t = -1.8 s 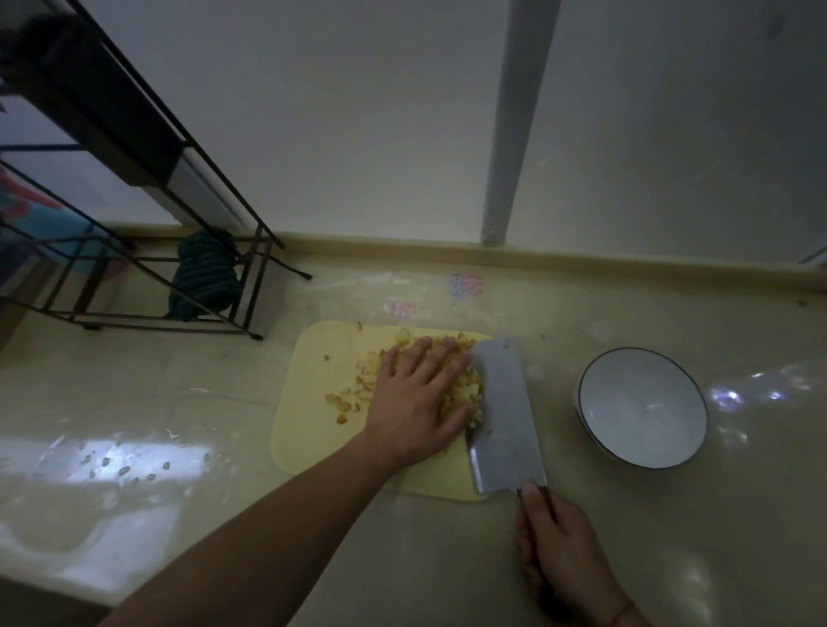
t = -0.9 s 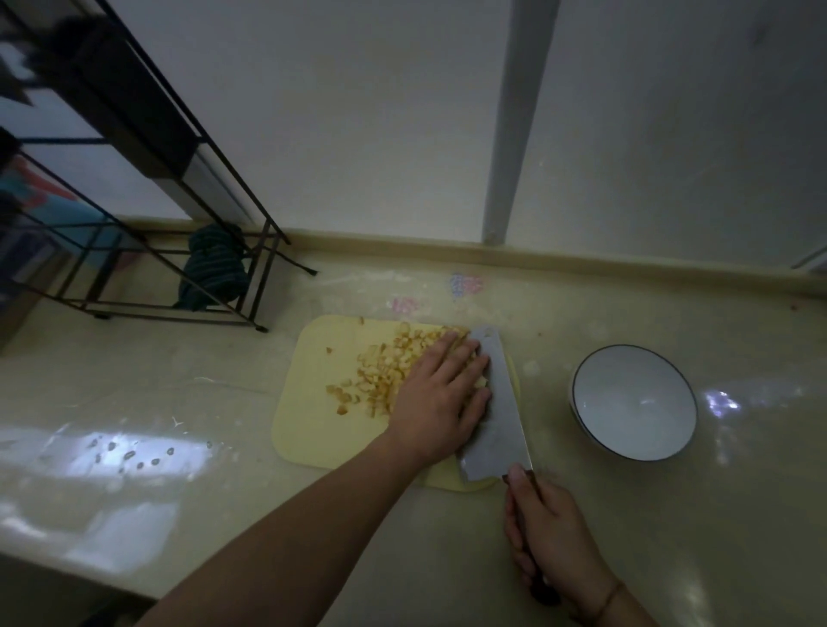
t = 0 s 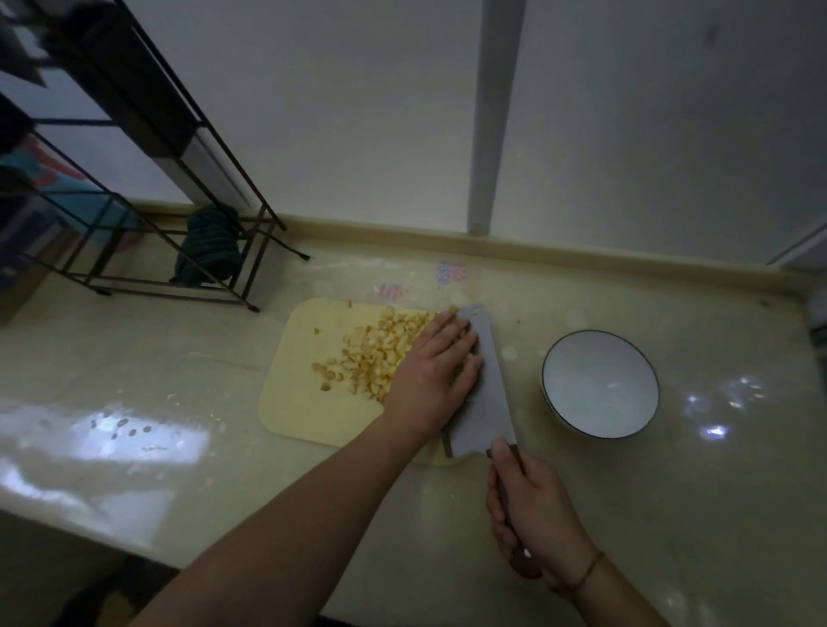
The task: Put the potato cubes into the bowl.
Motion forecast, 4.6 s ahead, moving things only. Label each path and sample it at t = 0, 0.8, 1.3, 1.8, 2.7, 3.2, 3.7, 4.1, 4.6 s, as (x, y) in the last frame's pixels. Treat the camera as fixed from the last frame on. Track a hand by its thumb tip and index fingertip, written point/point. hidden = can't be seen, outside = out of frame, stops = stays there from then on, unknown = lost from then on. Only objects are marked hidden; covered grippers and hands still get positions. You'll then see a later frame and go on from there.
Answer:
cleaver with wooden handle: (483, 401) (569, 431) (685, 485) hidden hidden hidden hidden (485, 389) (463, 383)
left hand: (474, 355)/(467, 332) (554, 362)/(544, 337) (647, 404)/(625, 415) unknown
right hand: (492, 442)/(493, 493) (583, 473)/(587, 543) (707, 521)/(726, 611) unknown

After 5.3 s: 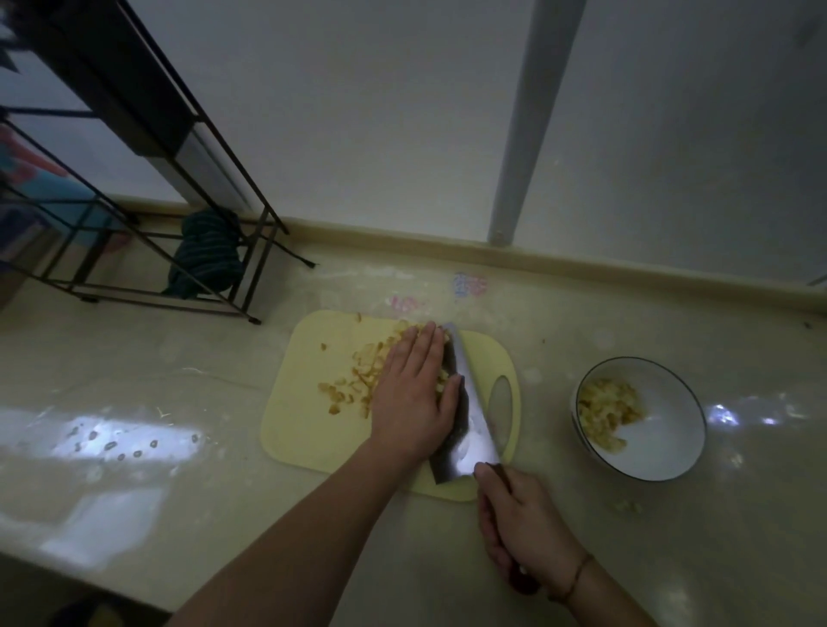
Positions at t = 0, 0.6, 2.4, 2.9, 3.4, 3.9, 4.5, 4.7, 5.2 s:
cleaver with wooden handle: (468, 424) (476, 437) (741, 544) (736, 502) (753, 505) (746, 523) (749, 565) (760, 584) (771, 614)
diced potato cubes: (370, 372) (380, 364) (385, 380) stops
left hand: (454, 371)/(436, 331) (465, 380)/(456, 339) (695, 438)/(660, 433) (733, 428)/(704, 410) (695, 467)/(703, 396) (665, 441)/(673, 355) (692, 459)/(690, 349) (678, 448)/(674, 346) (706, 452)/(679, 348)
right hand: (477, 463)/(488, 513) (483, 477)/(491, 532) (805, 621)/outside (780, 533)/(809, 585) (797, 532)/(813, 577) (818, 574)/outside outside outside outside

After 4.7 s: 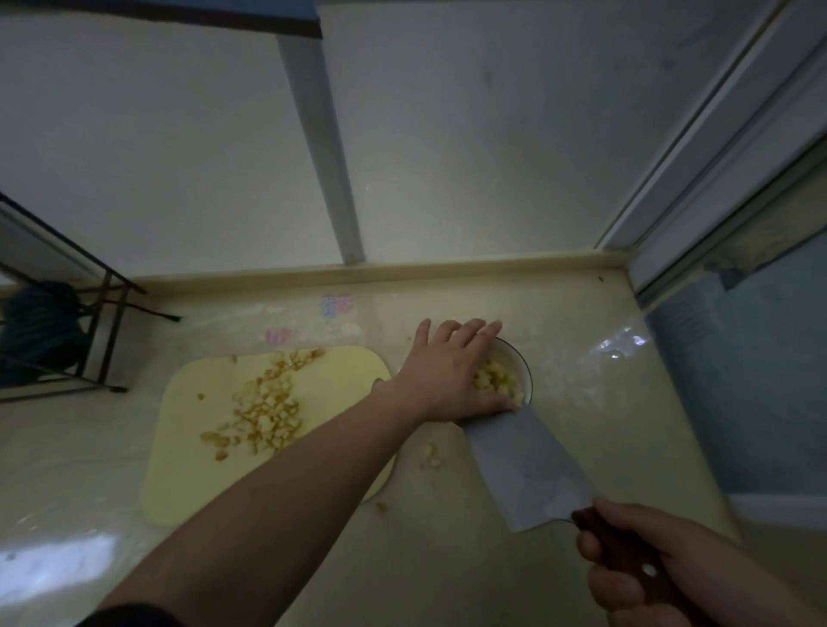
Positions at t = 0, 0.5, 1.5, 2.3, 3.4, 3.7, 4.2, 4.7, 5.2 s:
cleaver with wooden handle: (530, 478) (536, 497) (561, 504) (535, 447) (343, 432) (326, 430) (297, 444) (302, 443) (316, 471)
diced potato cubes: (265, 410) (265, 410) (265, 410) (265, 410) (301, 442) (301, 426) (292, 392) hidden hidden
left hand: (512, 398)/(497, 317) (526, 395)/(499, 318) (484, 378)/(481, 324) (424, 389)/(442, 346) (288, 398)/(298, 372) (277, 386)/(282, 363) (279, 384)/(275, 355) (294, 380)/(297, 352) (311, 396)/(307, 369)
right hand: (584, 503)/(592, 553) (590, 527)/(600, 593) (615, 548)/(631, 616) (572, 501)/(569, 563) (364, 480)/(364, 519) (341, 480)/(333, 520) (294, 491)/(299, 539) (305, 481)/(304, 535) (326, 502)/(328, 567)

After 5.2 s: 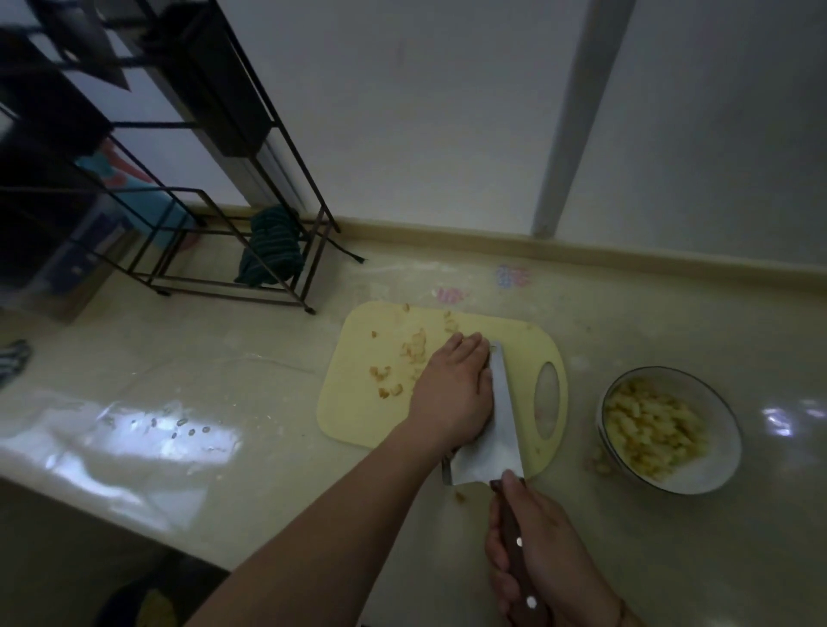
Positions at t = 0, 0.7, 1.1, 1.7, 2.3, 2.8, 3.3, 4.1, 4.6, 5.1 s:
cleaver with wooden handle: (495, 433) (788, 568) (794, 551) (822, 525) (806, 526) (815, 554) hidden hidden hidden hidden
diced potato cubes: hidden hidden (669, 497) (678, 451) (677, 426) (682, 436) (665, 425) stops
left hand: (487, 360)/(482, 332) (726, 421)/(699, 433) (726, 413)/(704, 448) (774, 508)/(772, 416) (715, 450)/(718, 377) (734, 426)/(728, 354) unknown
right hand: (500, 467)/(499, 532) (806, 575)/outside outside outside outside outside unknown

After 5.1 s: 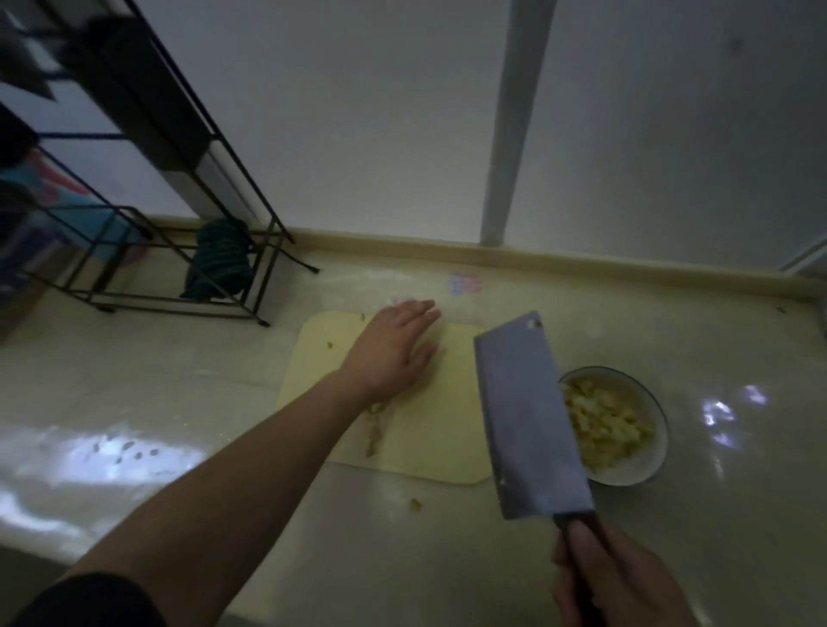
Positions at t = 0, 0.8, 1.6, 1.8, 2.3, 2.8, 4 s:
cleaver with wooden handle: hidden (424, 401) (420, 422) (406, 417) (409, 423) (424, 421) (711, 427)

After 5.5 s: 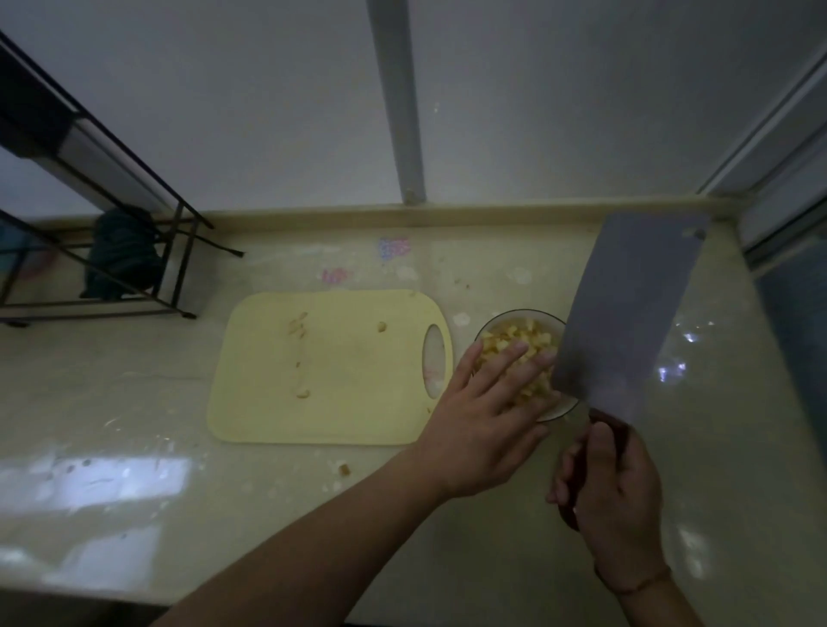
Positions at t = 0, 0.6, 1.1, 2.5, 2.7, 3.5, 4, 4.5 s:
cleaver with wooden handle: (627, 326) (611, 319) (592, 315) (325, 392) (328, 393) (325, 395) (500, 471) (608, 467)
left hand: (542, 419)/(550, 388) (522, 371)/(532, 360) (412, 349)/(421, 329) (290, 389)/(292, 346) (291, 379)/(295, 357) (285, 377)/(276, 349) (437, 403)/(413, 301) (554, 419)/(529, 281)
right hand: (602, 421)/(580, 448) (603, 420)/(575, 439) (591, 422)/(563, 443) (344, 450)/(349, 485) (344, 450)/(350, 480) (348, 439)/(345, 474) outside/(555, 626) (676, 542)/(661, 615)

